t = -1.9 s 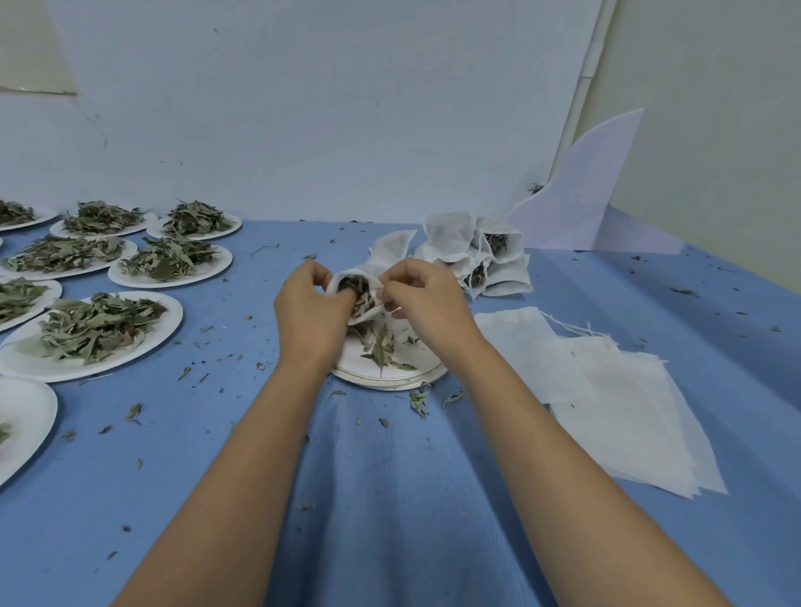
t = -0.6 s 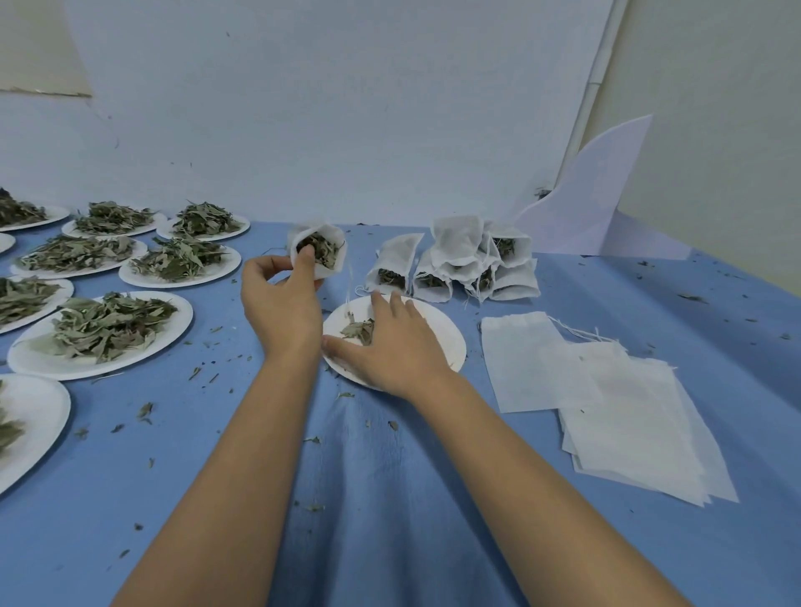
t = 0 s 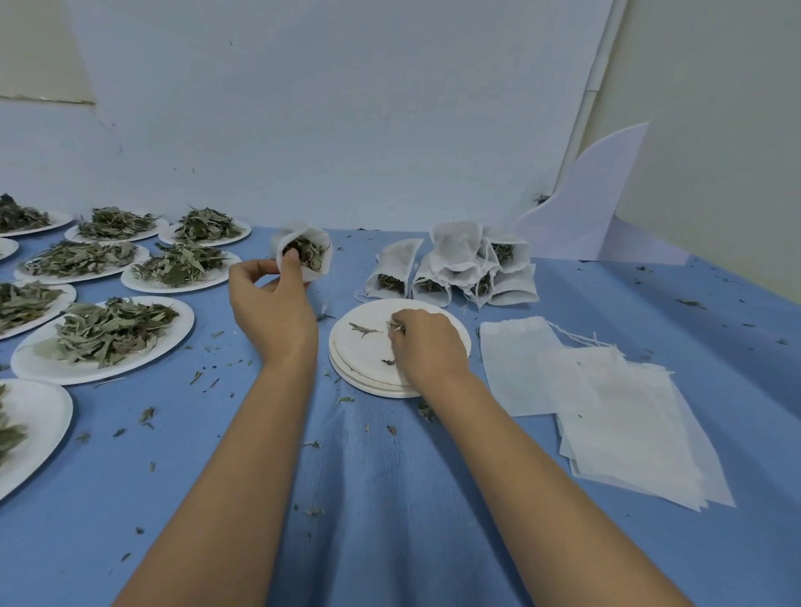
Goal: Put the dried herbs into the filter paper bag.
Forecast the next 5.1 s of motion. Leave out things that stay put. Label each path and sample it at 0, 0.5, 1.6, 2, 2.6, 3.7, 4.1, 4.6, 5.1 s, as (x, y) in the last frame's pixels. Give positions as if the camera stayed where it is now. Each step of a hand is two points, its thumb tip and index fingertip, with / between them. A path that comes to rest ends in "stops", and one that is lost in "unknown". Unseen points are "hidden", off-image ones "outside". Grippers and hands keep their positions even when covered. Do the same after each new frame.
white filter paper bag: (303, 250) (323, 257) (330, 271) (344, 278) (339, 276) (383, 267) (367, 272) (370, 271) (355, 282)
small bunch of dried herbs: (394, 327) hidden (398, 337) (383, 335) (390, 308) hidden hidden hidden hidden
left hand: (287, 246)/(278, 266) (305, 249)/(297, 270) (312, 280)/(308, 295) (322, 281)/(319, 296) (341, 284)/(334, 292) (427, 309)/(415, 294) (396, 293)/(382, 292) (377, 281)/(360, 286) (334, 284)/(329, 286)
right hand: (399, 325)/(396, 322) (372, 332)/(366, 331) (385, 365)/(397, 315) (377, 347)/(387, 324) (392, 315)/(400, 327) (426, 305)/(438, 312) (399, 301)/(379, 304) (388, 291)/(401, 282) (367, 291)/(365, 295)

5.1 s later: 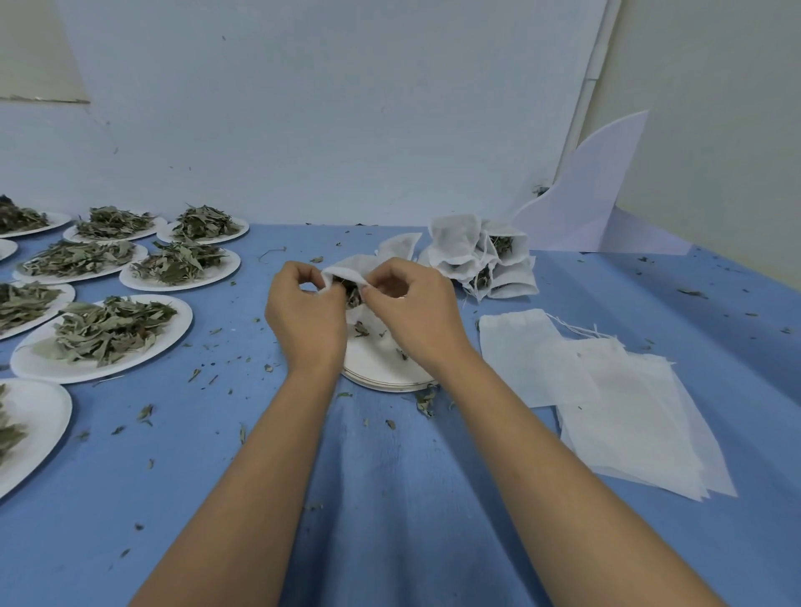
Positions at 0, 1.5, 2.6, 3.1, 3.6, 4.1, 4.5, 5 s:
white filter paper bag: (352, 277) (291, 270) (394, 266) (418, 263) (427, 284) (385, 294) (376, 290) (386, 282)
left hand: (331, 279)/(325, 281) (271, 273)/(260, 288) (389, 290)/(385, 283) (410, 300)/(411, 287) (431, 290)/(415, 273) (370, 291)/(383, 281) (350, 300)/(342, 279) (371, 300)/(365, 285)
right hand: (363, 286)/(362, 289) (416, 323)/(405, 332) (403, 291)/(410, 279) (418, 281)/(439, 258) (434, 290)/(443, 279) (389, 289)/(389, 279) (397, 296)/(409, 291) (407, 298)/(409, 285)

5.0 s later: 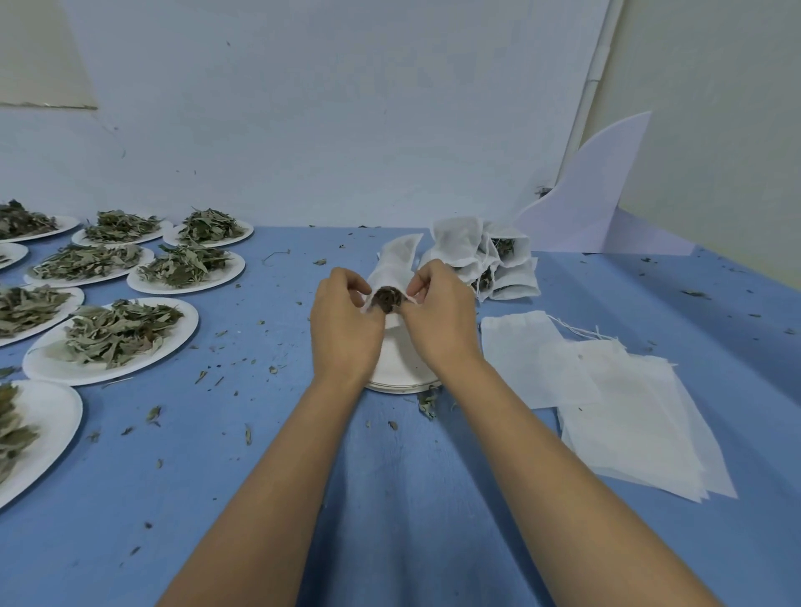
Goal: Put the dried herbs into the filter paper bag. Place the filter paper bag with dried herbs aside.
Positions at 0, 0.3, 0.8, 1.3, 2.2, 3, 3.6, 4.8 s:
white filter paper bag: (388, 285) (384, 285) (347, 278) (331, 265) (413, 216) (411, 242) stops
white filter paper bag: (528, 358) (528, 358) (528, 358) (528, 358) (528, 358) (515, 363) (514, 345) (379, 291)
left hand: (373, 302)/(367, 288) (352, 290)/(358, 259) (312, 293)/(323, 254) (303, 281)/(307, 240) (385, 226)/(393, 205) (450, 268)/(464, 262) (459, 279)/(469, 281) (352, 281)/(351, 278)
right hand: (409, 301)/(411, 288) (397, 287)/(403, 288) (396, 288)/(392, 288) (422, 276)/(411, 289) (438, 230)/(422, 215) (511, 288)/(509, 284) (509, 289)/(509, 255) (403, 281)/(394, 284)

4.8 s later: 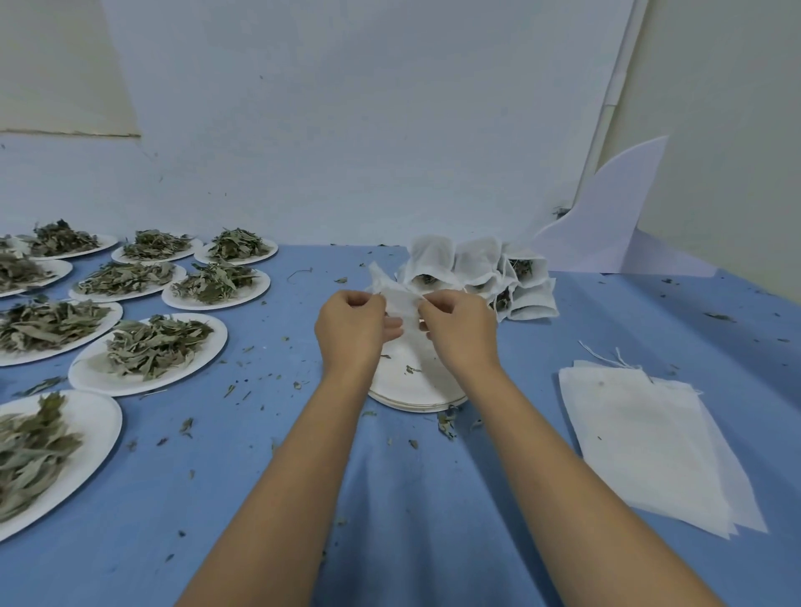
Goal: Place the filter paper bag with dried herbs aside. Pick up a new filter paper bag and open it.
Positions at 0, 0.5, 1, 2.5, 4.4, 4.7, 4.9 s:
white filter paper bag: (403, 313) (401, 317) (412, 309) (402, 304) (179, 276) (219, 275) (267, 275)
white paper plate: (31, 457) (31, 457) (31, 457) (31, 457) hidden (114, 447) (213, 419)
heap of dried herbs: (28, 453) (28, 453) (28, 453) (28, 453) (28, 453) (120, 435) (197, 405)
left hand: (375, 301)/(373, 299) (369, 289)/(369, 291) (392, 304)/(390, 307) (370, 309)/(384, 299) (165, 261)/(185, 237) (197, 262)/(215, 238) (242, 262)/(261, 239)
right hand: (423, 301)/(414, 304) (416, 296)/(422, 321) (430, 299)/(431, 312) (407, 306)/(404, 287) unknown

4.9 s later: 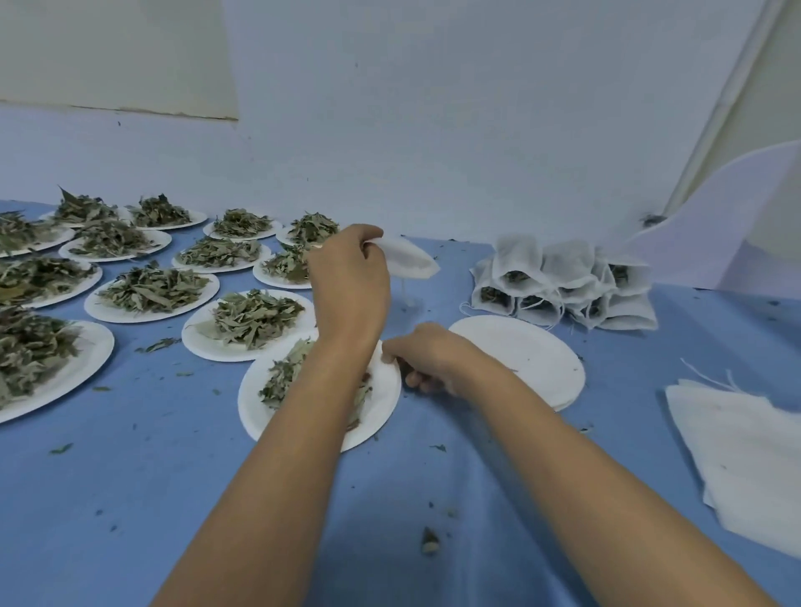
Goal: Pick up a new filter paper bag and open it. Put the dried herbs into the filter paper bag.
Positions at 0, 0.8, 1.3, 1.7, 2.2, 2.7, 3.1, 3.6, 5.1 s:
white filter paper bag: (403, 258) (422, 243) (457, 282) (455, 283) (466, 275) (458, 290) (455, 292) (431, 289) (460, 277)
white paper plate: (313, 394) (490, 335) (516, 353) (511, 353) (578, 363) stops
heap of dried herbs: (295, 379) (510, 329) (551, 349) (551, 349) (551, 349) (503, 335) (498, 334) (503, 338) (558, 334)
left hand: (357, 244)/(372, 223) (392, 245)/(393, 230) (422, 293)/(430, 284) (419, 290)/(427, 284) (441, 267)/(437, 248) (432, 281)/(425, 264) (429, 282)/(424, 269) (409, 280)/(392, 274) (491, 292)/(490, 290)
right hand: (386, 360)/(395, 363) (556, 335)/(570, 337) (595, 320)/(596, 346) (562, 315)/(549, 311) (499, 289)/(507, 283) (457, 346)/(455, 324) (474, 334)/(470, 321) (475, 336)/(479, 320) (516, 322)/(522, 305)

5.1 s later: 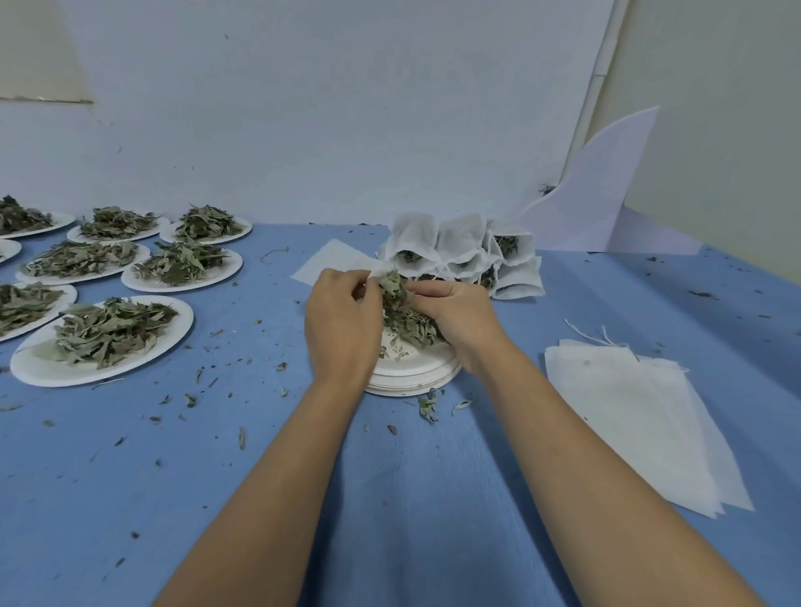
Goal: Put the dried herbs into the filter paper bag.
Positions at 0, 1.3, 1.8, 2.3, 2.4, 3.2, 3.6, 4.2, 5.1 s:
white filter paper bag: (335, 262) (349, 258) (378, 264) (378, 264) (381, 264) (391, 272) (394, 272) (382, 269) (397, 275)
heap of dried herbs: (403, 313) (400, 313) (396, 317) (392, 316) (392, 316) (391, 314) (402, 310) (385, 312) (405, 309)
left hand: (368, 274)/(371, 273) (398, 284)/(370, 273) (389, 295)/(378, 278) (395, 297)/(378, 283) (395, 292)/(380, 282) (371, 279)/(373, 284) (403, 301)/(385, 272) (367, 278)/(361, 274) (390, 299)/(392, 259)
right hand: (398, 303)/(399, 285) (415, 278)/(397, 259) (402, 286)/(393, 267) (401, 282)/(394, 274) (406, 281)/(398, 278) (399, 283)/(392, 282) (407, 274)/(405, 276) (398, 280)/(388, 280) (421, 266)/(417, 268)

